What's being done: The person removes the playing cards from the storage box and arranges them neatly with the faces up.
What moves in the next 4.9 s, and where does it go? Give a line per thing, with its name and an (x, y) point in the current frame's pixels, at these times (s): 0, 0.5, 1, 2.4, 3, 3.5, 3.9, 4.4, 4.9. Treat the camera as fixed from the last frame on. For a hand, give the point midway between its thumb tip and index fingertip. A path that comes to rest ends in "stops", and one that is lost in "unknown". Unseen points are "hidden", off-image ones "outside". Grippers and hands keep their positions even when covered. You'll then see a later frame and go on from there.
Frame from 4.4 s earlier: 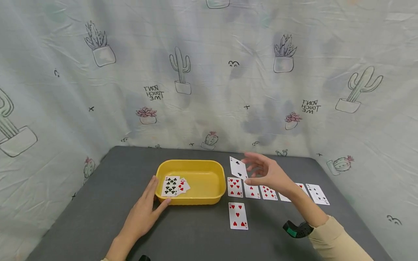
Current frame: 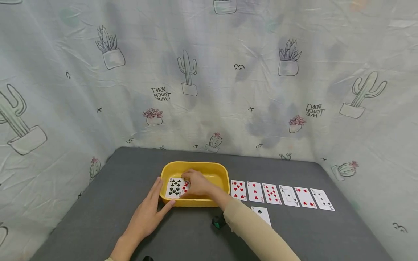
nine of clubs playing card: (175, 188) (175, 187) (175, 186) (222, 185) (265, 212) (279, 218) stops
right hand: (177, 189) (176, 187) (176, 186) (225, 186) (270, 214) (282, 220) (287, 222) stops

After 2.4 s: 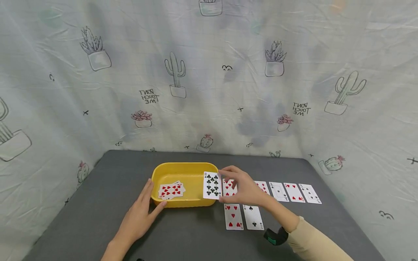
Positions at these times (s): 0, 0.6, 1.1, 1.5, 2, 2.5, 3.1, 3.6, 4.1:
nine of clubs playing card: (212, 186) (256, 210) (269, 216) stops
right hand: (216, 187) (261, 212) (272, 217) (277, 219) (277, 219) (276, 218) (263, 205) (217, 194) (190, 175)

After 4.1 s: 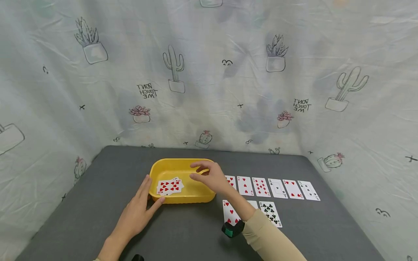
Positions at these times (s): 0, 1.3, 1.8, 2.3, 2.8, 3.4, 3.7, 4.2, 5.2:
red hearts playing card: (169, 186) (174, 181) (175, 185) (165, 187) (165, 188) (165, 188) (170, 188) (170, 187) (175, 173)
right hand: (187, 173) (177, 186) (182, 180) (170, 186) (168, 187) (166, 187) (166, 188) (169, 185) (175, 176)

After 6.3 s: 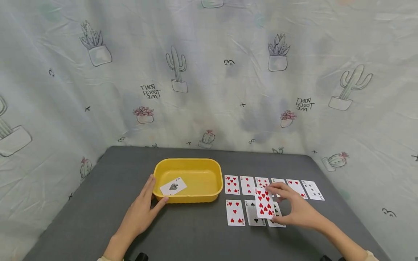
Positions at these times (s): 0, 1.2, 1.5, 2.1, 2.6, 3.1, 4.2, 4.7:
red hearts playing card: (265, 203) (294, 215) stops
right hand: (266, 206) (298, 217) (296, 215) (295, 209) (233, 188) (181, 185) (174, 183) (173, 186)

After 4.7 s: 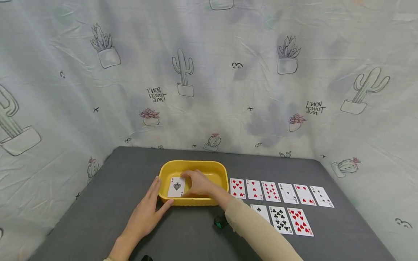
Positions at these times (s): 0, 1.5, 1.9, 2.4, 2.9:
ace of spades playing card: (177, 187) (178, 185) (190, 174) (256, 199) (311, 210)
right hand: (178, 188) (178, 185) (192, 175) (259, 199) (315, 213)

